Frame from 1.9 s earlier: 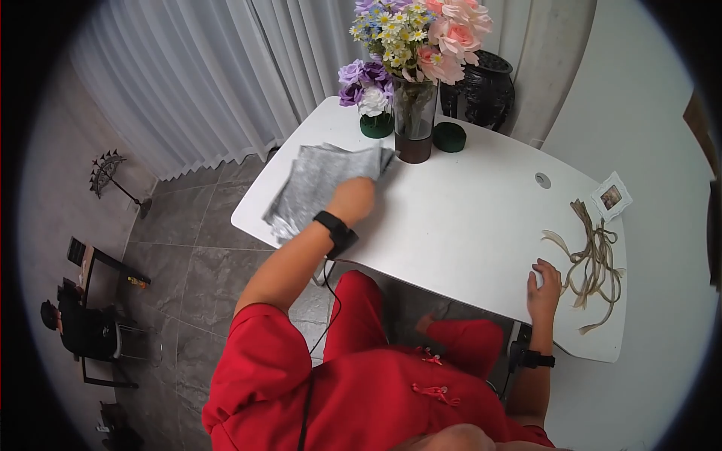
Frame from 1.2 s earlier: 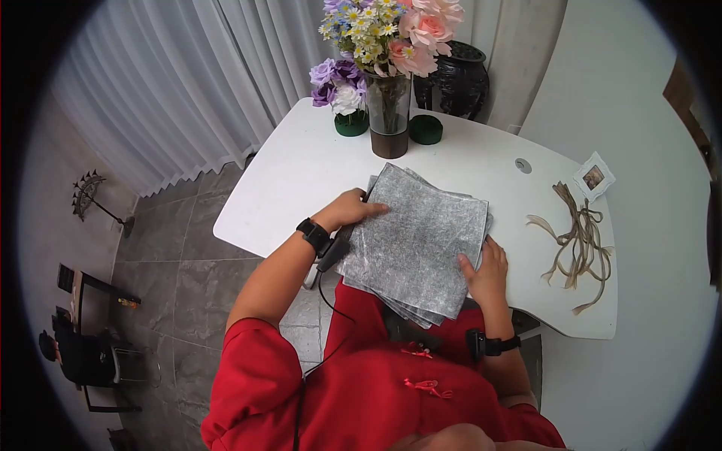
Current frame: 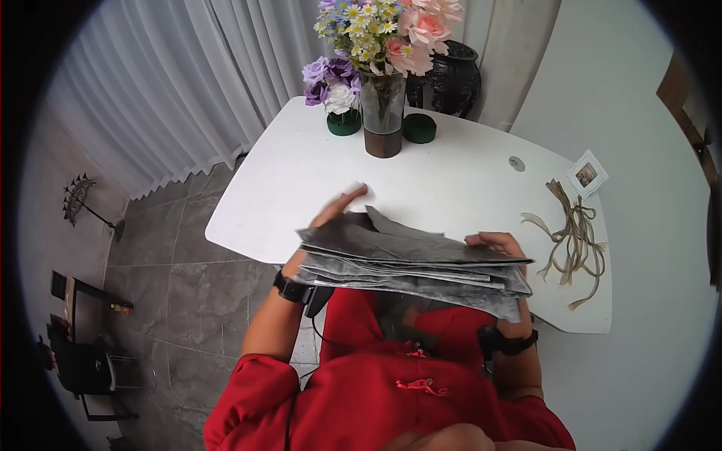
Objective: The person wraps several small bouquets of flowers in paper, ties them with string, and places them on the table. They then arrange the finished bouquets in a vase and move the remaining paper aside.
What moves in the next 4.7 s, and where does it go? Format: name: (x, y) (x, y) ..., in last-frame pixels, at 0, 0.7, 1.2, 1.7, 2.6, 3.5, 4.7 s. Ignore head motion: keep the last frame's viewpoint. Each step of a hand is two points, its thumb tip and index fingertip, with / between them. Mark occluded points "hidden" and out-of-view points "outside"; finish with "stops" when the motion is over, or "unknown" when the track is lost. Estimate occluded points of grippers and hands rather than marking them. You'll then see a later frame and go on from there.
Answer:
stack of gray wrapping paper: (413, 265) (442, 222) (466, 131) (459, 192) (383, 217) (355, 214) (291, 189)
left hand: (354, 223)/(353, 196) (356, 230)/(354, 203) (288, 217)/(279, 205) (283, 217)/(279, 209) (279, 214)/(276, 208) (299, 230)/(293, 206) (352, 249)/(359, 222)
right hand: (493, 252)/(484, 241) (491, 237)/(496, 220) (509, 171)/(497, 149) (506, 178)/(492, 159) (420, 226)/(419, 218) (447, 208)/(451, 200) (492, 231)/(502, 211)

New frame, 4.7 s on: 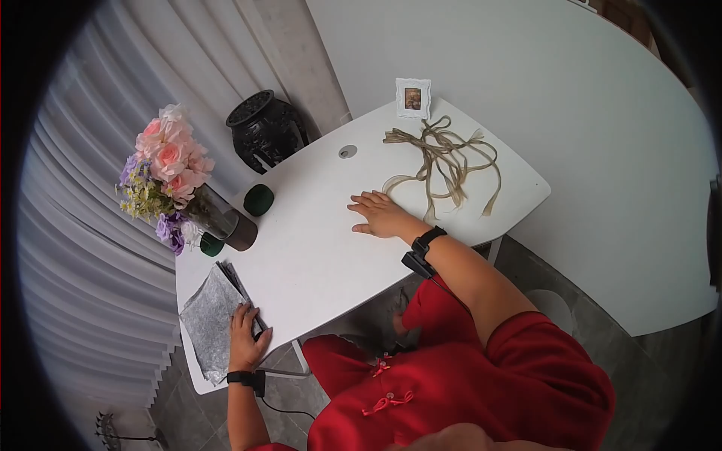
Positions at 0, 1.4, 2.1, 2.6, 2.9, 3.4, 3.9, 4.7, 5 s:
left hand: (270, 332)/(257, 311) (323, 297)/(316, 278) (326, 299)/(314, 275) (326, 300)/(315, 278) stops
right hand: (355, 228)/(352, 204) (435, 221)/(433, 216) (438, 221)/(437, 218) (440, 221)/(438, 219) (438, 222)/(437, 218) (437, 220)/(437, 216) (438, 216)/(436, 214) (443, 213)/(442, 211) (442, 213)/(441, 211)

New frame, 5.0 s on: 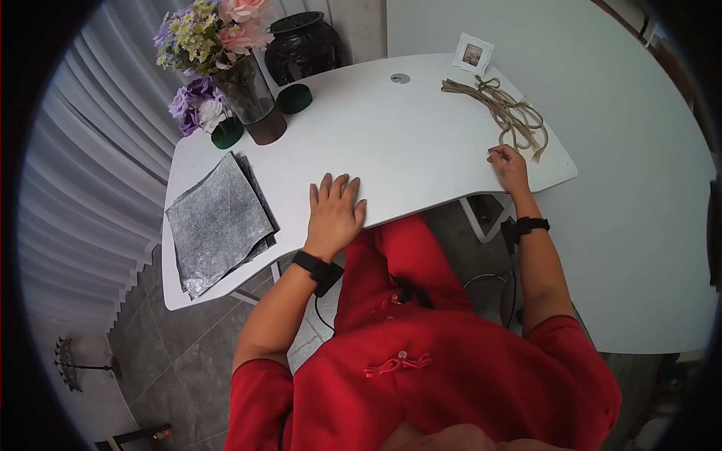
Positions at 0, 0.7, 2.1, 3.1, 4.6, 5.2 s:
left hand: (360, 203)/(354, 179) (361, 201)/(355, 179) (362, 200)/(353, 179) (355, 198)/(355, 179) (276, 191)/(265, 164) (268, 185)/(262, 164)
right hand: (493, 153)/(491, 152) (492, 153)/(491, 151) (456, 93)/(448, 93) (403, 223)/(396, 227) (439, 89)/(430, 91) (437, 91)/(429, 92)

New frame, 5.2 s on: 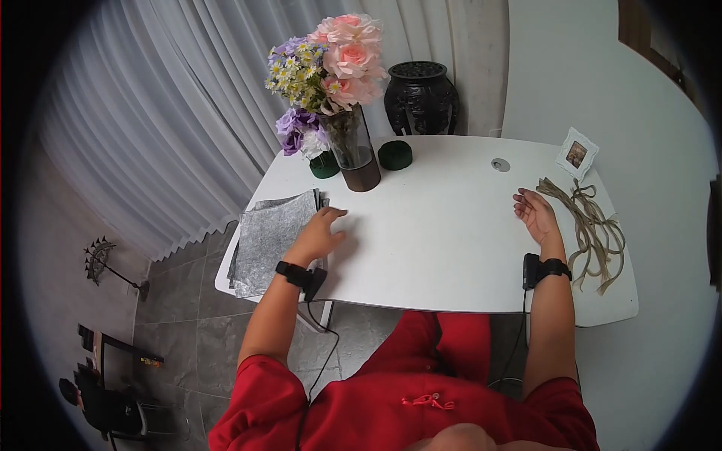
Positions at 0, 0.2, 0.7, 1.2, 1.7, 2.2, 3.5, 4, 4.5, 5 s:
glass vase with flowers: (346, 132) (346, 132) (347, 130) (364, 134) (390, 138) (381, 137) (406, 144) (419, 147) (425, 149) (424, 150)
left hand: (340, 234)/(342, 213) (369, 190)/(367, 189) (361, 170)/(330, 170) (389, 180)/(357, 168) (413, 191)/(376, 171) (401, 190)/(362, 172) (422, 197)/(395, 167) (429, 206)/(404, 170) (431, 212)/(413, 171) (432, 212)/(413, 172)
right hand: (528, 193)/(520, 191) (526, 193)/(519, 192) (520, 192)/(516, 199) (519, 192)/(513, 196) (522, 193)/(517, 196) (524, 193)/(519, 195) (499, 199)/(497, 199) (455, 104)/(457, 76) (478, 80)/(477, 57) (479, 86)/(473, 62)

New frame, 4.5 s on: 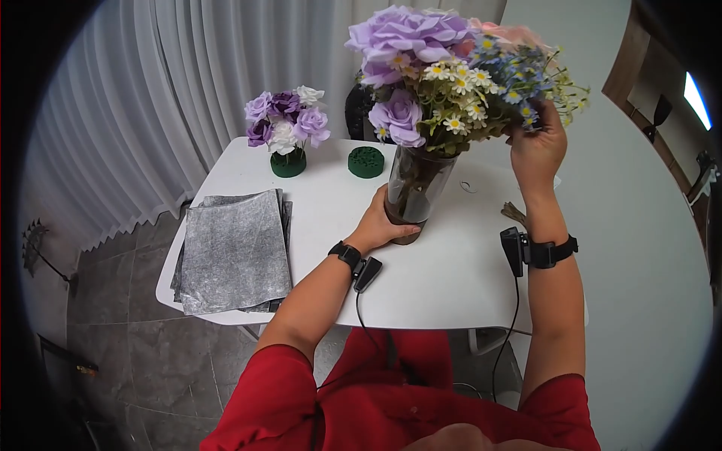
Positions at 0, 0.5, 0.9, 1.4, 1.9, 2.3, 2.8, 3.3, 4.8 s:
right hand: (513, 117)/(520, 96) (506, 120)/(511, 98) (533, 149)/(543, 137) (491, 125)/(492, 109) (500, 136)/(490, 121) (472, 134)/(469, 118) (441, 135)/(469, 111) (462, 135)/(463, 122) (451, 135)/(462, 126)

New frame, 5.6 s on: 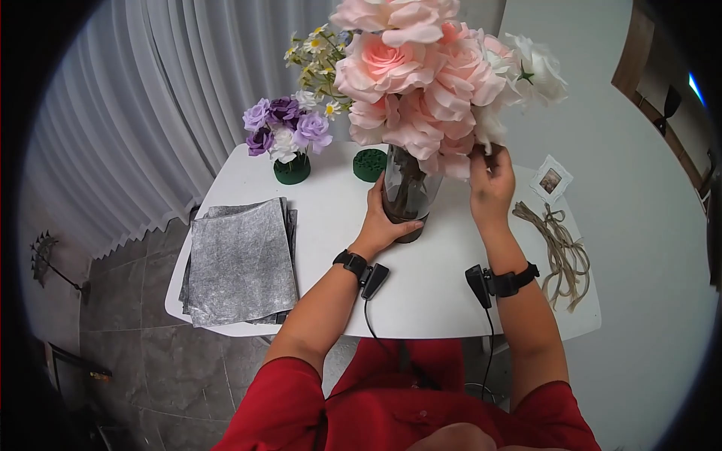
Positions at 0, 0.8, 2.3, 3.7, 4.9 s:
left hand: (419, 227)/(384, 177) (415, 223)/(383, 175) (415, 221)/(387, 178) (423, 226)/(398, 181) (420, 228)/(403, 187)
right hand: (469, 156)/(475, 145) (451, 149)/(455, 140) (469, 137)/(472, 127) (432, 198)/(431, 174) (406, 184)/(438, 140)

